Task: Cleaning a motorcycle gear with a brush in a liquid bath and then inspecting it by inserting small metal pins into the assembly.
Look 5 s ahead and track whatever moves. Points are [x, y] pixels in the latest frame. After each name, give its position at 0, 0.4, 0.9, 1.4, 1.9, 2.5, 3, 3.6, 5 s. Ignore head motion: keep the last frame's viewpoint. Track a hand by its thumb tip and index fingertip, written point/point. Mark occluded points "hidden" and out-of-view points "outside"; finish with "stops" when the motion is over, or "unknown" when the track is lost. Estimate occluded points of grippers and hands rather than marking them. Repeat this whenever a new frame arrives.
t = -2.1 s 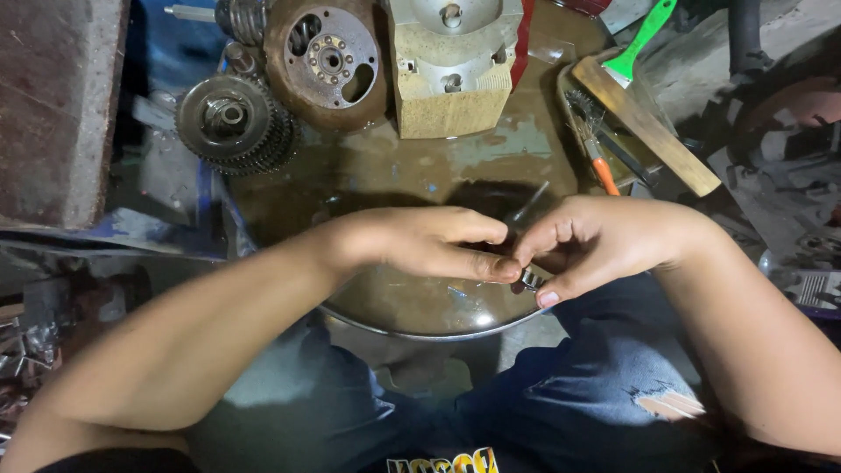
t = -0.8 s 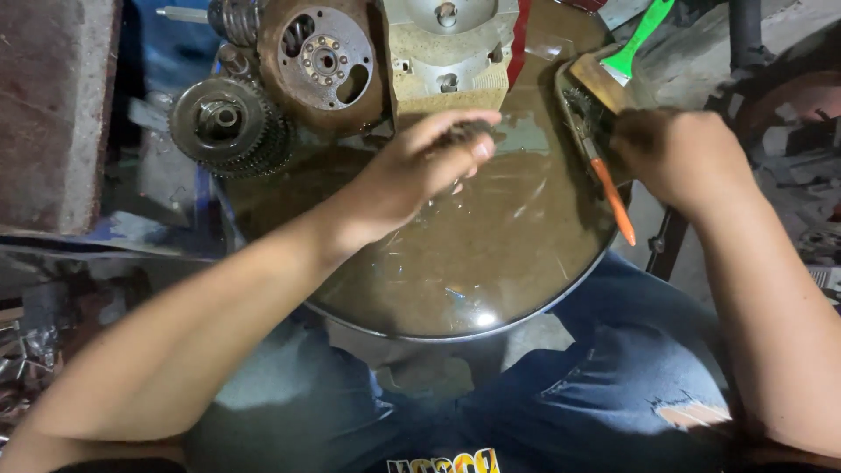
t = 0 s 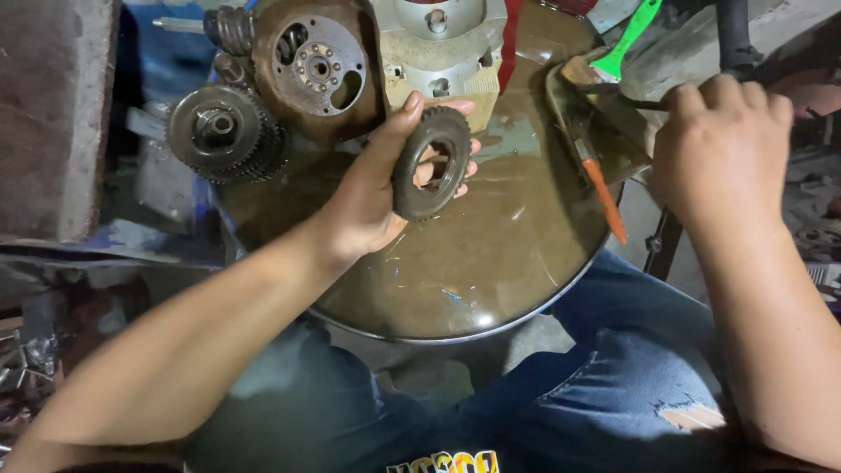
dark steel ring gear: [432, 163] [449, 181] [453, 190] [457, 189] [457, 188] [461, 192] [461, 192] [474, 189] [450, 169]
small black cleaning brush: [633, 101] [524, 168] [498, 197] [495, 195] [524, 158] [497, 193] [476, 213] [504, 197] [509, 210]
left hand: [409, 102]/[470, 107] [446, 128]/[498, 140] [464, 153]/[503, 157] [467, 156]/[505, 162] [452, 132]/[504, 152] [459, 139]/[513, 153] [465, 146]/[516, 153] [473, 152]/[506, 140] [421, 118]/[472, 89]
right hand: [672, 123]/[686, 107] [545, 182]/[555, 164] [503, 211]/[509, 196] [495, 210]/[505, 198] [521, 174]/[534, 165] [495, 197]/[509, 196] [474, 227]/[486, 216] [496, 208]/[522, 197] [515, 220]/[515, 222]

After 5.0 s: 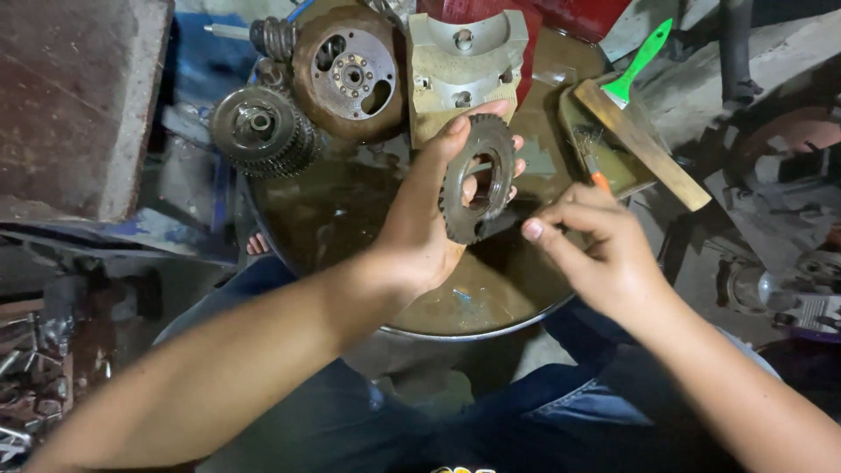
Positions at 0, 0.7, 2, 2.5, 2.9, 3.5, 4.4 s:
dark steel ring gear: [477, 179] [444, 200] [410, 210] [410, 214] [413, 212] [392, 199] [423, 217]
small black cleaning brush: [530, 221] [501, 230] [502, 217] [485, 240] [486, 242] [475, 254] [488, 248]
left hand: [457, 130]/[502, 107] [407, 157]/[461, 132] [370, 177]/[417, 151] [353, 192]/[417, 149] [359, 193]/[421, 153] [327, 178]/[392, 134] [393, 190]/[435, 159]
right hand: [533, 231]/[532, 233] [508, 242]/[514, 240] [503, 223]/[510, 222] [493, 248]/[482, 240] [492, 247]/[476, 243] [494, 262]/[475, 258] [502, 253]/[503, 242]

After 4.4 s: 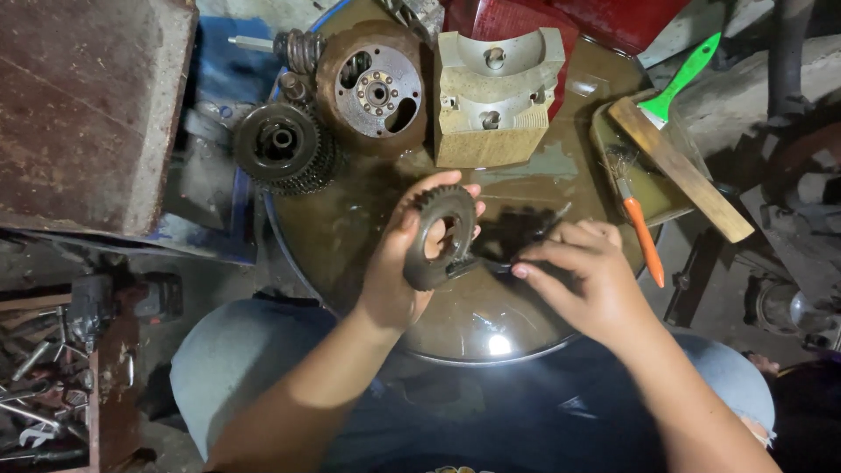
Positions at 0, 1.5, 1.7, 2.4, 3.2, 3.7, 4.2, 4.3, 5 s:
dark steel ring gear: [439, 236] [465, 256] [466, 259] [464, 257] [494, 266] [487, 263] stops
small black cleaning brush: [505, 267] [517, 261] [493, 290] [502, 276] [532, 273] [536, 260] [530, 261] [510, 285] [520, 276]
left hand: [409, 212]/[452, 175] [449, 227]/[490, 205] [450, 232]/[490, 209] [444, 224]/[487, 208] [494, 260]/[521, 243] [489, 265]/[512, 244] stops
right hand: [519, 273]/[521, 261] [513, 269]/[529, 260] [484, 296]/[502, 291] [497, 280]/[517, 277] [526, 280]/[544, 276] [530, 267]/[551, 263] [525, 269]/[543, 266] [503, 291]/[522, 289] [511, 286]/[529, 284]

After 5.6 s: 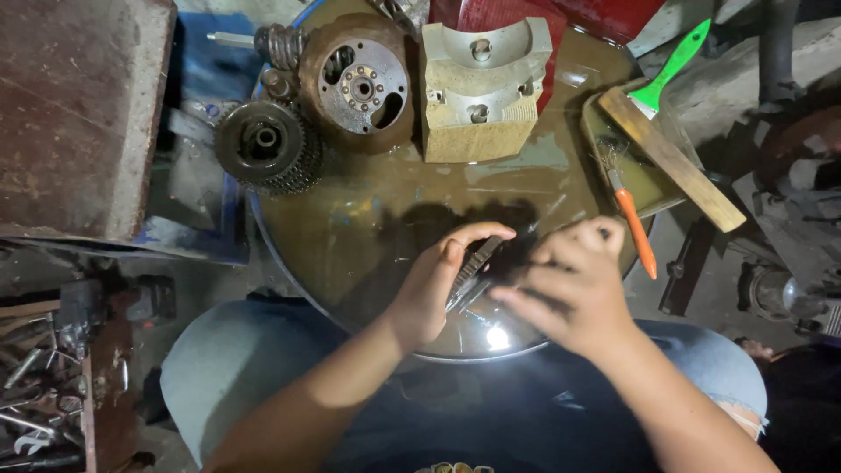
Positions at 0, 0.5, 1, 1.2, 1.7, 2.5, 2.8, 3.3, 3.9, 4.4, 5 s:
dark steel ring gear: [472, 267] [473, 267] [475, 260] [476, 260] [474, 253] stops
small black cleaning brush: [498, 284] [517, 259] [525, 248] [511, 263] [529, 242] [526, 245] [522, 251] [527, 248] [508, 265] [515, 252] [509, 260]
left hand: [456, 240]/[508, 230] [460, 242]/[509, 229] [466, 252]/[500, 234] [475, 256]/[504, 234] [471, 278]/[505, 232] [483, 271]/[497, 229] [476, 262]/[496, 228] [475, 265]/[498, 232] [477, 257]/[500, 227] [485, 266]/[496, 228] [488, 267]/[498, 230]
right hand: [494, 289]/[515, 287] [514, 266]/[532, 263] [521, 257]/[539, 258] [505, 270]/[526, 272] [522, 253]/[539, 255] [520, 257]/[540, 259] [517, 260]/[540, 259] [523, 258]/[546, 258] [502, 269]/[528, 270] [508, 262]/[528, 262] [503, 270]/[523, 270]

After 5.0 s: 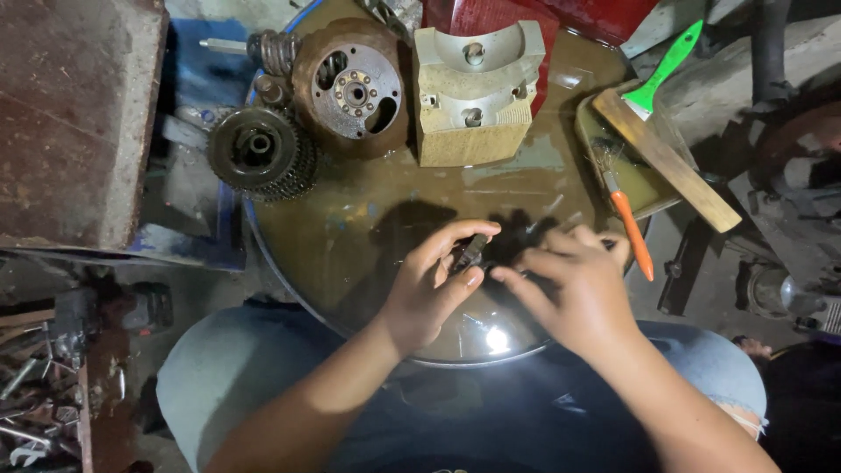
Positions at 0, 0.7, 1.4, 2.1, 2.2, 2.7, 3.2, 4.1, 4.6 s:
dark steel ring gear: [467, 256] [471, 257] [458, 274] [446, 264] [448, 265] [441, 270] [438, 265] [410, 247] [400, 239]
small black cleaning brush: [505, 265] [513, 262] [498, 290] [513, 250] [502, 269] [497, 272] [517, 259] [499, 273] [522, 241]
left hand: [483, 274]/[493, 236] [481, 268]/[495, 232] [456, 254]/[485, 226] [431, 244]/[468, 214] [434, 248]/[471, 215] [410, 262]/[465, 218] [395, 255]/[459, 211] [367, 237]/[416, 189] [359, 224]/[403, 177]
right hand: [498, 276]/[519, 275] [508, 270]/[531, 270] [492, 297]/[512, 296] [513, 262]/[530, 258] [497, 279]/[517, 278] [495, 284]/[477, 268] [524, 260]/[495, 249] [515, 281]/[485, 258] [529, 253]/[516, 235]

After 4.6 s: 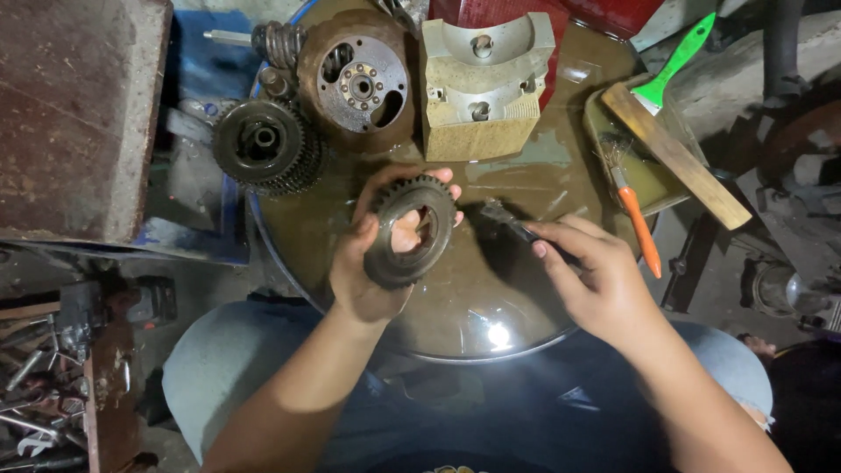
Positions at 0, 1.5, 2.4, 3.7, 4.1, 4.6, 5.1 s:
dark steel ring gear: [409, 231] [445, 246] [458, 257] [474, 258] [478, 259] [471, 263] [468, 257]
small black cleaning brush: [530, 236] [509, 244] [476, 291] [530, 241] [531, 241] [537, 234] [526, 239]
left hand: [369, 216]/[412, 170] [433, 230]/[467, 194] [433, 220]/[482, 203] [474, 247]/[507, 219] [474, 250]/[510, 221] [465, 240]/[502, 219] [468, 241]/[498, 216]
right hand: [537, 248]/[524, 230] [509, 255]/[516, 253] [476, 300]/[481, 301] [525, 251]/[528, 251] [529, 250]/[533, 250] [534, 244]/[537, 243] [524, 250]/[529, 248]

